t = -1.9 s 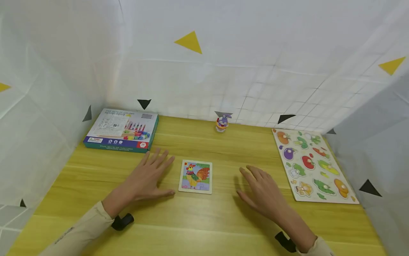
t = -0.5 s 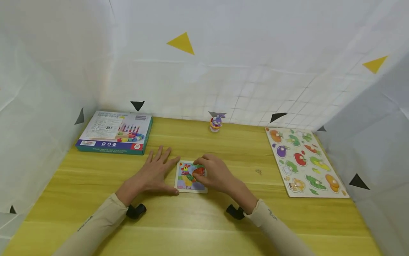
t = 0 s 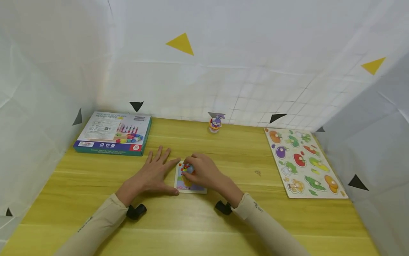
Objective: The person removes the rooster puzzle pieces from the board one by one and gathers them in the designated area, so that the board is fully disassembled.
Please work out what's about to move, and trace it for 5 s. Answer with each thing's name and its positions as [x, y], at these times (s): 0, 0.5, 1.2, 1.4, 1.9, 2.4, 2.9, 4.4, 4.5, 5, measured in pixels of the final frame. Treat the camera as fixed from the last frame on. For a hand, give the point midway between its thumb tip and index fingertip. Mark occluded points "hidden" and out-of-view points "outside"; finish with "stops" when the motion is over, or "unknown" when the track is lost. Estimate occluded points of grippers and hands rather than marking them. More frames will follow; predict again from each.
rooster head puzzle piece: [183, 167] [183, 167] [183, 167] [183, 167] [184, 165] [182, 164] [183, 164] [210, 162] [212, 161] [216, 162]
right hand: [188, 171] [187, 168] [187, 168] [187, 168] [185, 167] [183, 165] [185, 165] [212, 162] [213, 162] [218, 163]

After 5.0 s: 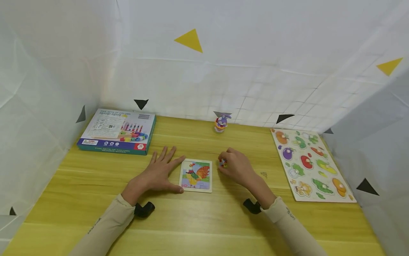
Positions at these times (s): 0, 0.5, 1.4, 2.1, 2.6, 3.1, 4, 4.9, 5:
right hand: [223, 164] [223, 165] [216, 164] [199, 166] [195, 167] [195, 169] [196, 168] [199, 164] [200, 162]

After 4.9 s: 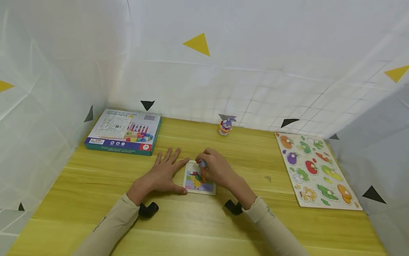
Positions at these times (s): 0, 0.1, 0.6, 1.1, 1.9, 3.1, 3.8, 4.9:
blue sky puzzle piece: [203, 164] [205, 163] [214, 162] [223, 163] [237, 166] [240, 169] stops
right hand: [203, 165] [204, 164] [213, 163] [222, 164] [237, 167] [241, 170] [238, 167] [215, 170]

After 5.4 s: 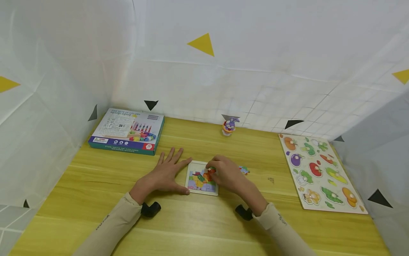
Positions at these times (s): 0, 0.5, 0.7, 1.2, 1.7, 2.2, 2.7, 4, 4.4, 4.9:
red and green tail puzzle piece: [211, 171] [211, 171] [211, 171] [212, 170] [211, 169] [218, 168] [230, 168] [255, 172] stops
right hand: [212, 173] [213, 173] [213, 173] [212, 173] [211, 171] [218, 171] [231, 170] [256, 174] [255, 174] [251, 171]

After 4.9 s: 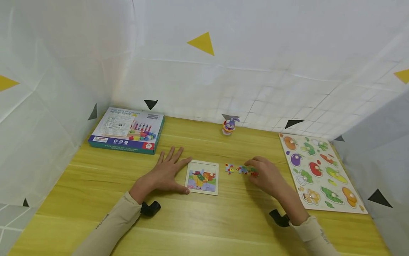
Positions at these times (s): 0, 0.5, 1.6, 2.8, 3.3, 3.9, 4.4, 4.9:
blue-green edge puzzle piece: [194, 176] [194, 176] [194, 176] [194, 176] [193, 174] [193, 173] [199, 172] [210, 173]
right hand: [251, 171] [233, 169] [205, 172] [196, 176] [196, 175] [197, 174] [201, 176] [211, 177]

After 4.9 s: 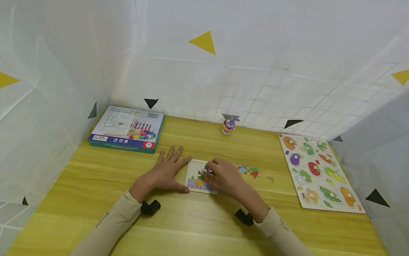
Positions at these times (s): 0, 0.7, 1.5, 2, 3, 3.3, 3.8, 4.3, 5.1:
blue-green edge puzzle piece: [210, 172] [222, 174] [227, 177] [227, 177] hidden hidden hidden hidden hidden
rooster body puzzle piece: [202, 176] [202, 176] [202, 176] [202, 176] [202, 176] [202, 176] [202, 175] [202, 175] [211, 175]
right hand: [211, 176] [225, 176] [231, 179] [230, 178] [208, 174] [204, 176] [204, 177] [204, 178] [211, 179]

